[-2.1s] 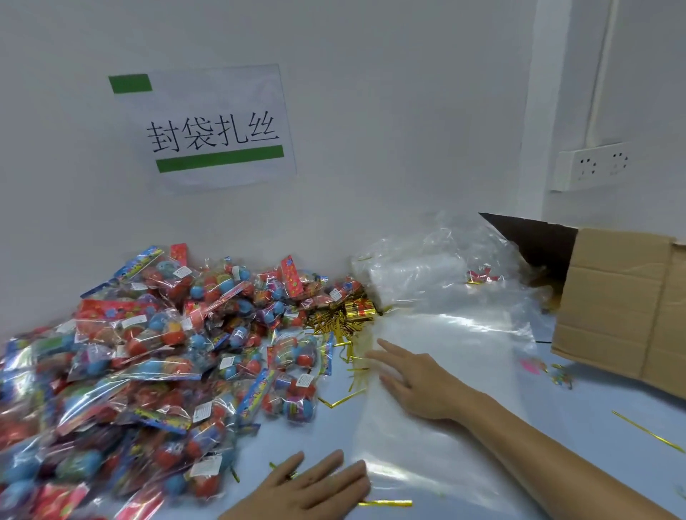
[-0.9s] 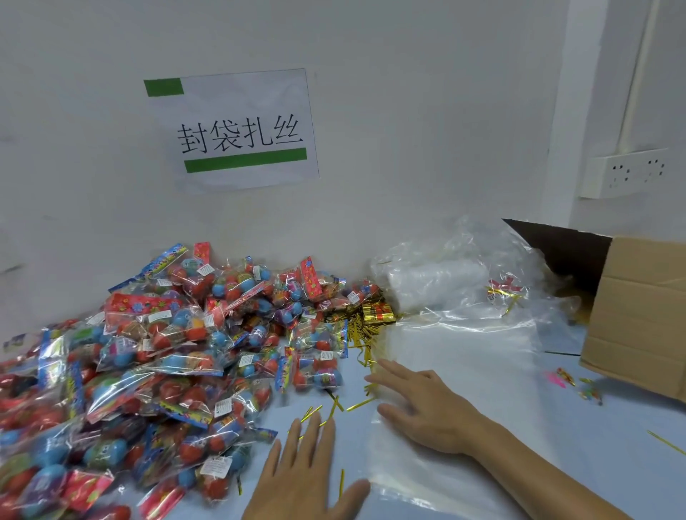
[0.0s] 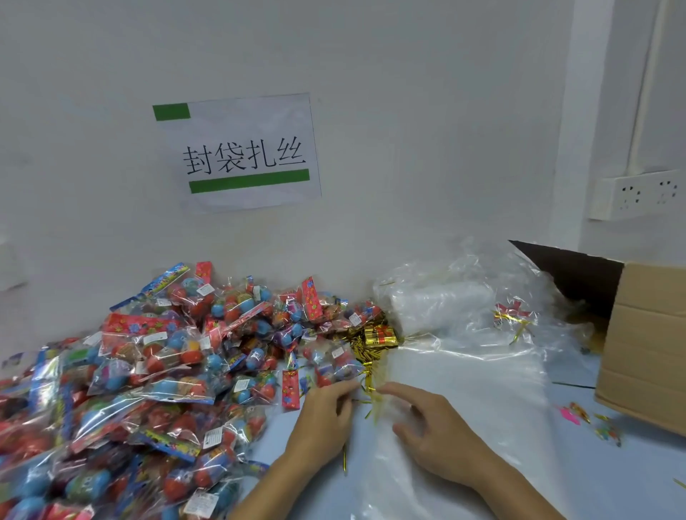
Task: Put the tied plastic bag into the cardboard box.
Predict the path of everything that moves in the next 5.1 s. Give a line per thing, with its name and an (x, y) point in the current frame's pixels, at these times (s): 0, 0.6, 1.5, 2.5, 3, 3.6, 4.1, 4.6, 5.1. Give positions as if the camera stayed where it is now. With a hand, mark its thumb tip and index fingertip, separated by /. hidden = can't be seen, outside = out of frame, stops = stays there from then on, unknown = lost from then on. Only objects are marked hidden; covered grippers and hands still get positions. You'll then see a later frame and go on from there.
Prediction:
clear plastic bag: (461, 429) (461, 429) (461, 429) (467, 423) (477, 437) (341, 424) (283, 424) (277, 417) (279, 414)
left hand: (345, 395)/(363, 381) (379, 443)/(378, 409) (319, 419)/(308, 431) (528, 502)/(498, 444) (421, 495)/(421, 444) (297, 381)/(318, 409) (284, 398)/(292, 387) (286, 405)/(269, 338) (296, 406)/(281, 332)
right hand: (397, 425)/(373, 390) (396, 423)/(377, 396) (395, 409)/(378, 402) (415, 381)/(437, 365) (454, 393)/(450, 406) (324, 377)/(330, 399) (273, 447)/(261, 454) (344, 381)/(351, 343) (325, 368)/(323, 330)

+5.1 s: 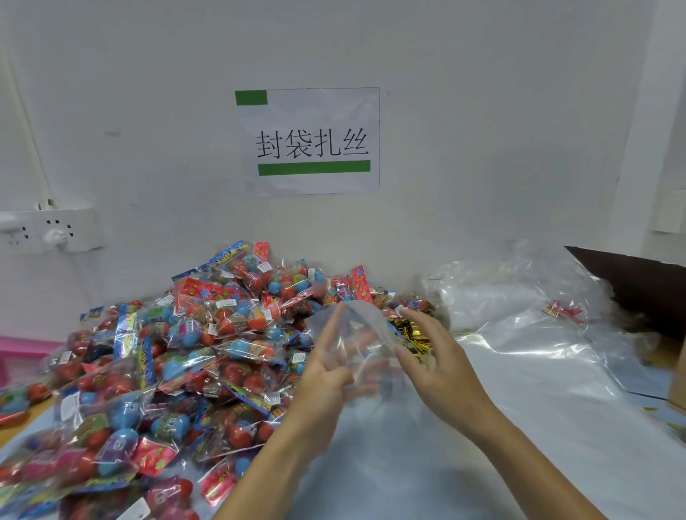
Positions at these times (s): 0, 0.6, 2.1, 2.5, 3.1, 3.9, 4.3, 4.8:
clear plastic bag: (362, 375) (374, 359) (370, 369) (358, 367) (357, 361) (378, 356) (381, 358) (391, 357)
left hand: (363, 377)/(354, 304) (369, 373)/(360, 348) (410, 358)/(409, 344) (390, 370)/(395, 362) (368, 357)/(382, 362) (392, 350)/(363, 323) (324, 349)/(332, 345) (393, 372)/(375, 339)
right hand: (395, 342)/(396, 307) (391, 294)/(405, 307) (408, 357)/(397, 349) (391, 356)/(397, 343) (384, 359)/(395, 346) (399, 351)/(421, 362) (441, 362)/(442, 357) (394, 382)/(403, 355)

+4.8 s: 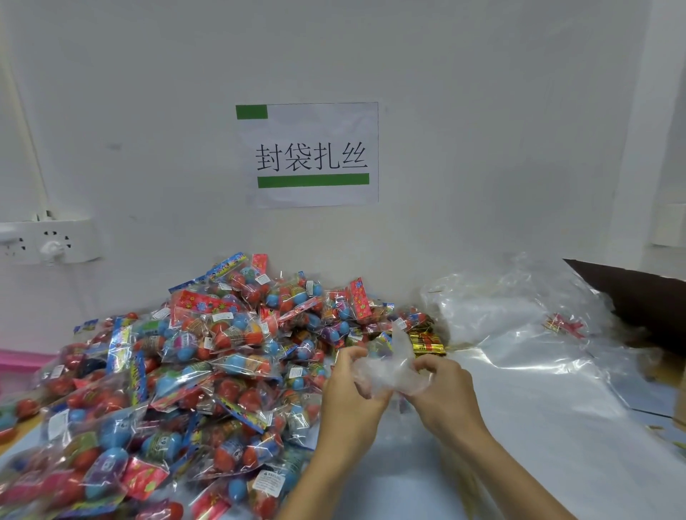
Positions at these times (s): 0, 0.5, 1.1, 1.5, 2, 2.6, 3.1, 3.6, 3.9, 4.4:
clear plastic bag: (390, 373) (383, 377) (381, 380) (376, 393) (412, 346) (392, 362) (372, 365) (354, 400) (362, 398) (385, 418)
packet of colorful toy eggs: hidden hidden hidden hidden (378, 393) (378, 393) (378, 393) (378, 393) (378, 392) (447, 339)
left hand: (392, 389)/(374, 355) (336, 377)/(342, 355) (332, 389)/(341, 374) (308, 394)/(325, 368) (332, 330)/(343, 331) (367, 345)/(367, 348) (382, 354)/(335, 310) (310, 379)/(329, 344) (313, 377)/(319, 347) (354, 393)/(338, 342)
right hand: (394, 399)/(402, 370) (427, 383)/(417, 352) (431, 393)/(421, 368) (432, 397)/(419, 377) (428, 361)/(431, 359) (393, 378)/(393, 380) (405, 381)/(404, 368) (397, 416)/(382, 367) (401, 385)/(390, 376) (469, 349)/(458, 345)

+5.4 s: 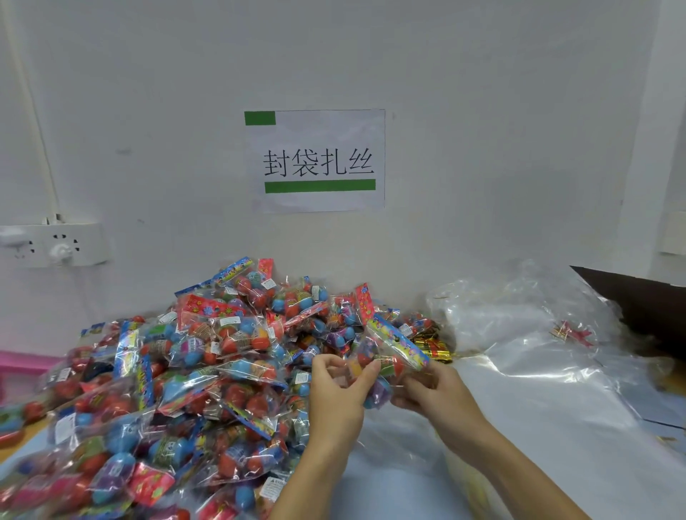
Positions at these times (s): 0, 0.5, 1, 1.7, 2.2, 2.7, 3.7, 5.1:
clear plastic bag: (399, 434) (399, 434) (399, 434) (399, 434) (399, 434) (399, 434) (399, 434) (380, 347)
packet of colorful toy eggs: (386, 359) (354, 367) (347, 370) (355, 366) (392, 353) (400, 353) (406, 352) (434, 365)
packet of colorful toy eggs: (413, 327) (413, 327) (404, 330) (413, 333) (427, 328) (412, 352) (408, 377) (422, 388)
left hand: (379, 365)/(351, 367) (360, 366)/(335, 369) (362, 375)/(337, 372) (363, 366)/(336, 364) (389, 367)/(368, 349) (387, 362)/(372, 342) (382, 352)/(367, 330) (373, 372)/(377, 377)
right hand: (402, 380)/(387, 362) (405, 344)/(403, 356) (391, 358)/(400, 361) (422, 330)/(434, 312) (438, 322)/(431, 323) (413, 327)/(388, 328) (391, 353)/(385, 338) (410, 368)/(420, 370)

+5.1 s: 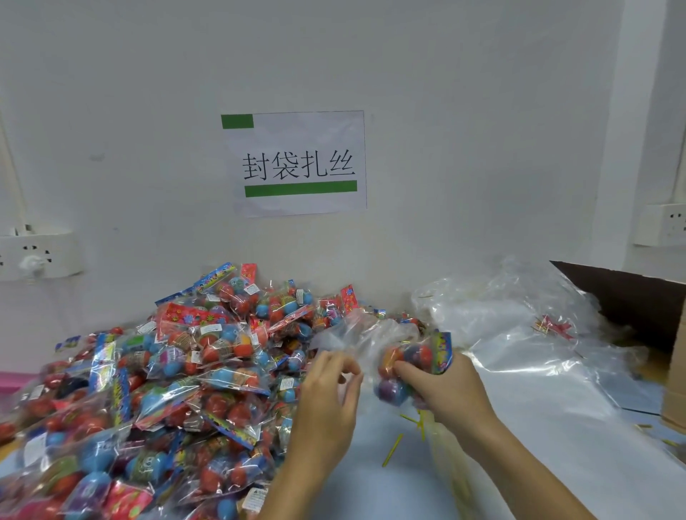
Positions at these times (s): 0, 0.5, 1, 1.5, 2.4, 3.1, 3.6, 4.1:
clear plastic bag: (362, 348) (352, 367) (380, 350) (376, 357) (400, 363) (402, 354) (407, 365) (396, 366)
packet of colorful toy eggs: (414, 365) (420, 378) (428, 372) (404, 368) (415, 374) (419, 367) stops
packet of colorful toy eggs: (405, 388) (411, 405) (420, 391) (401, 398) hidden (410, 385) (409, 391) (421, 394)
left hand: (357, 374)/(361, 379) (399, 387)/(404, 390) (401, 370)/(402, 387) (398, 378)/(354, 341) (417, 397)/(427, 391) (378, 378)/(381, 376) (355, 362)/(346, 362) (341, 379)/(345, 381)
right hand: (394, 368)/(403, 370) (393, 371)/(393, 372) (414, 360)/(413, 365) (385, 369)/(378, 358) (388, 386)/(389, 376) (392, 367)/(401, 365) (405, 361)/(402, 363) (413, 364)/(413, 361)

